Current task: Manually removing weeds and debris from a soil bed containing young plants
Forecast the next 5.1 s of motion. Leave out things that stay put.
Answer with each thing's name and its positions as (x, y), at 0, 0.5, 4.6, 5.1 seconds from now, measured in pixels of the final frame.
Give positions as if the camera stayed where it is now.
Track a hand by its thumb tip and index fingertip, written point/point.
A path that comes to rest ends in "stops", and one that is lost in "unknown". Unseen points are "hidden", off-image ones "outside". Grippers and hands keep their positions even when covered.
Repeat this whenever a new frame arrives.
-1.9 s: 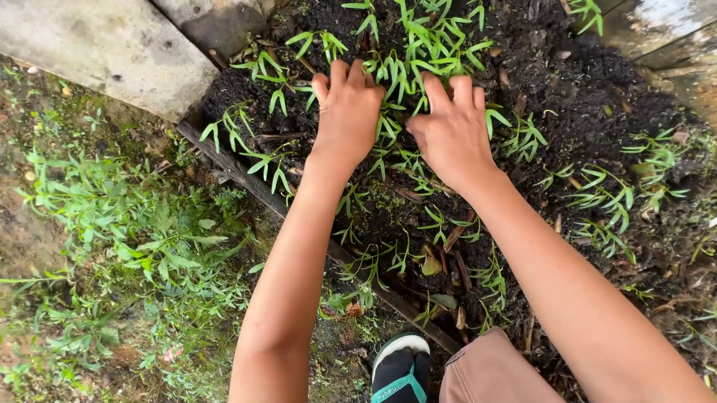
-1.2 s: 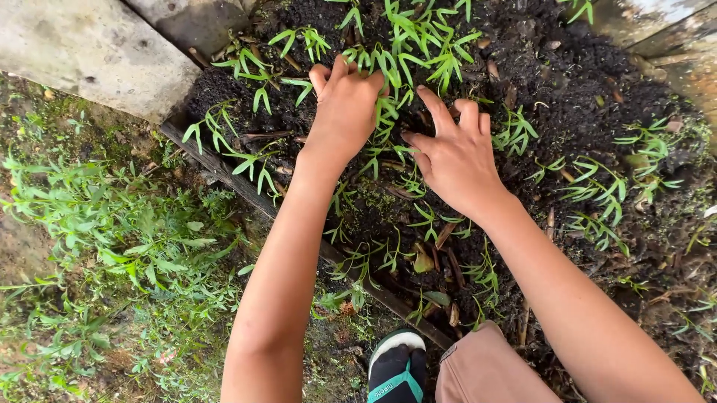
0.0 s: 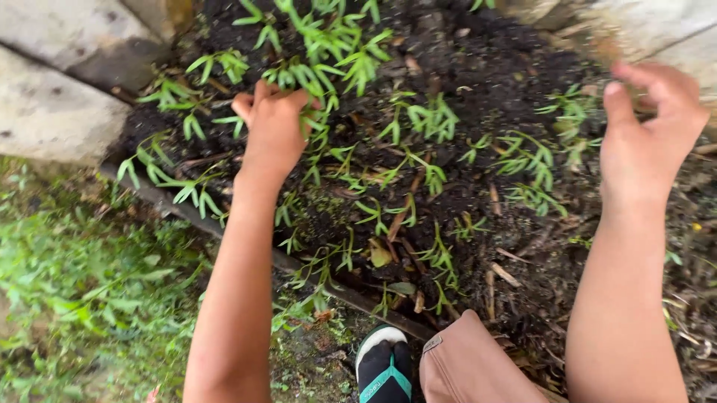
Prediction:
left hand: (300, 122)/(317, 106) (291, 117)/(309, 102) (271, 231)/(258, 220) (270, 228)/(263, 220)
right hand: (616, 80)/(616, 63) (615, 165)/(617, 149) unknown

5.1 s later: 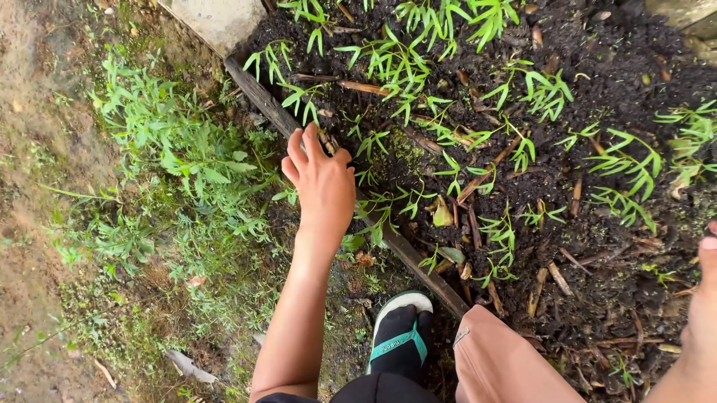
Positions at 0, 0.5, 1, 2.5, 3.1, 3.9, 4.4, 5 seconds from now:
left hand: (350, 175)/(346, 165) (360, 168)/(358, 171) (363, 173)/(357, 170) (333, 170)/(353, 173) (422, 222)/(445, 229) (412, 230)/(445, 226) outside outside

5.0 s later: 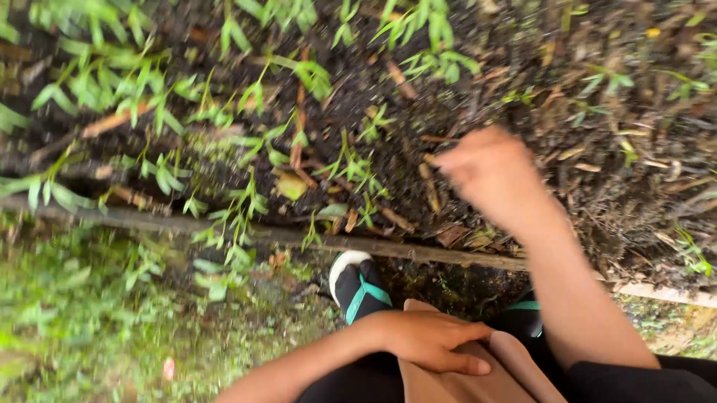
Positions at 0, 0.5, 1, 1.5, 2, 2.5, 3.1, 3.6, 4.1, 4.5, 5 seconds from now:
short pale wood piece: (444, 163) (444, 163) (444, 163) (444, 163) (444, 163) (444, 163) (444, 163) (444, 163) (440, 161) (442, 168) (425, 179)
left hand: (483, 367)/(497, 342) (494, 377)/(509, 339) (490, 381)/(505, 338) (483, 381)/(502, 339) (478, 378)/(495, 331) (475, 378)/(493, 329) (482, 382)/(495, 335) (486, 384)/(495, 335) (482, 386)/(495, 335) stops
right hand: (453, 165)/(432, 166) (429, 212)/(407, 189) (441, 184)/(427, 175) (416, 209)/(417, 195) (416, 227)/(414, 203) (509, 130)/(511, 125) (508, 213)/(506, 215) (436, 214)/(449, 210) (487, 156)/(484, 144) (479, 222)/(456, 214) (462, 203)/(436, 180)

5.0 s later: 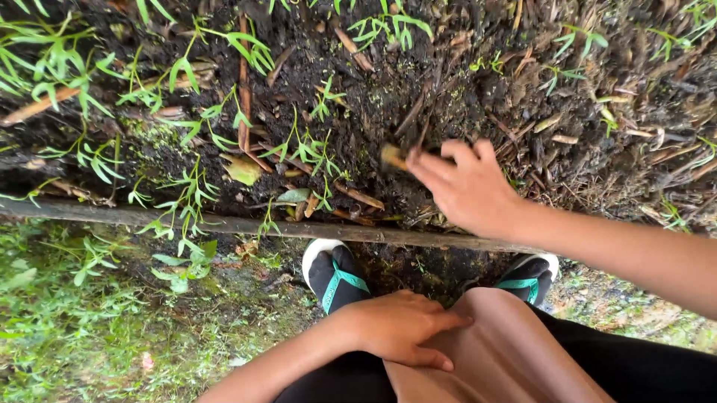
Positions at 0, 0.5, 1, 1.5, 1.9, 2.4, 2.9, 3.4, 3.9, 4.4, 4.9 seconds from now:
short pale wood piece: (394, 158) (394, 178) (394, 178) (421, 168) hidden hidden hidden hidden hidden hidden hidden
small green seedling: (324, 157) (324, 157) (324, 157) (324, 157) (324, 157) (324, 157) (324, 157) (324, 157) (324, 157) (324, 157) (335, 147)
dark soil clump: hidden hidden hidden hidden hidden hidden (419, 130) (379, 179) hidden hidden hidden
left hand: (450, 372)/(470, 322) (448, 370)/(468, 320) (445, 373)/(468, 320) (439, 381)/(465, 322) (436, 382)/(465, 322) (443, 349)/(459, 294) (433, 335)/(449, 279) (384, 261)/(376, 236) (362, 194)/(354, 177) (350, 186)/(350, 174) (340, 187)/(338, 177)
right hand: (435, 182)/(407, 158) (418, 210)/(406, 153) (414, 205)/(404, 157) (442, 154)/(443, 133) (436, 224)/(418, 197) (343, 175)/(346, 141) (435, 130)/(433, 105) (400, 180)/(392, 166) (378, 164)/(380, 151) (376, 179)/(374, 151) (362, 168)/(374, 165)

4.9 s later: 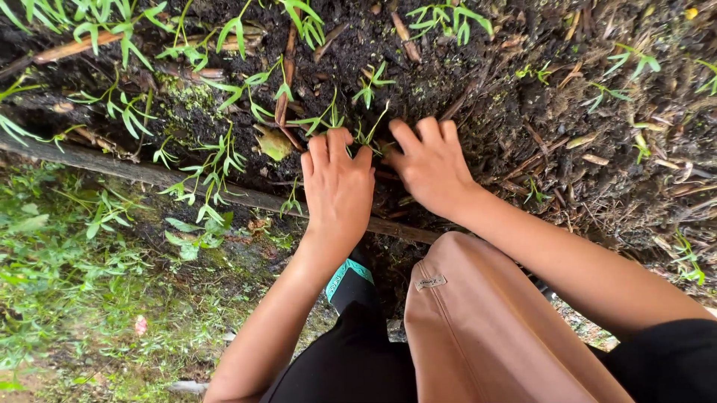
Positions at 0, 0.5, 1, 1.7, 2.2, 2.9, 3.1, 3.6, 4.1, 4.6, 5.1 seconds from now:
small green seedling: (370, 131) (371, 137) (371, 137) (377, 125) (363, 128) (368, 144) (372, 145) (376, 150) (379, 152) (377, 147) (349, 133)
left hand: (362, 173)/(363, 163) (358, 186)/(360, 164) (364, 161)/(353, 145) (363, 136)/(365, 140) (360, 129)/(361, 134) (370, 141)/(376, 143) (371, 140)/(380, 145) (377, 147)/(382, 147) (379, 147)/(383, 148) (378, 145)/(382, 146) (360, 123)/(360, 117)
right hand: (388, 157)/(400, 156) (416, 123)/(408, 102) (420, 139)/(428, 129) (402, 129)/(415, 119) (451, 97)/(456, 95) (468, 94)/(471, 64) (460, 114)/(453, 94) (452, 175)/(446, 148) (473, 187)/(438, 175) (436, 155)/(483, 100) (416, 128)/(411, 85)

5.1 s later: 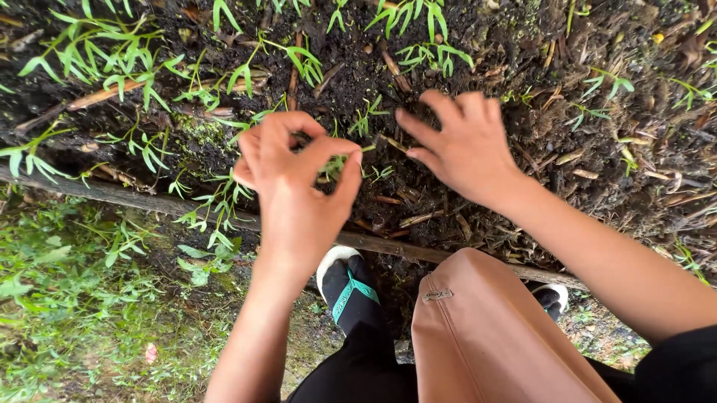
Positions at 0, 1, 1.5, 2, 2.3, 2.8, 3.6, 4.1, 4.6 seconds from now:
small green seedling: (345, 160) (313, 65) (337, 76) hidden hidden hidden (342, 73) stops
left hand: (355, 151)/(354, 146) (328, 60)/(325, 61) (342, 72)/(342, 78) (340, 76)/(343, 76) (341, 84)/(349, 79) (333, 88)/(347, 84) (358, 139)/(359, 118) (367, 137)/(356, 110) (452, 255)/(457, 243)
right hand: (410, 152)/(402, 113) (350, 95)/(357, 73) (358, 110)/(361, 96) (364, 110)/(379, 73) (362, 99)/(374, 75) (368, 86)/(370, 71) (484, 55)/(487, 45) (434, 132)/(431, 124) (495, 86)/(498, 50)

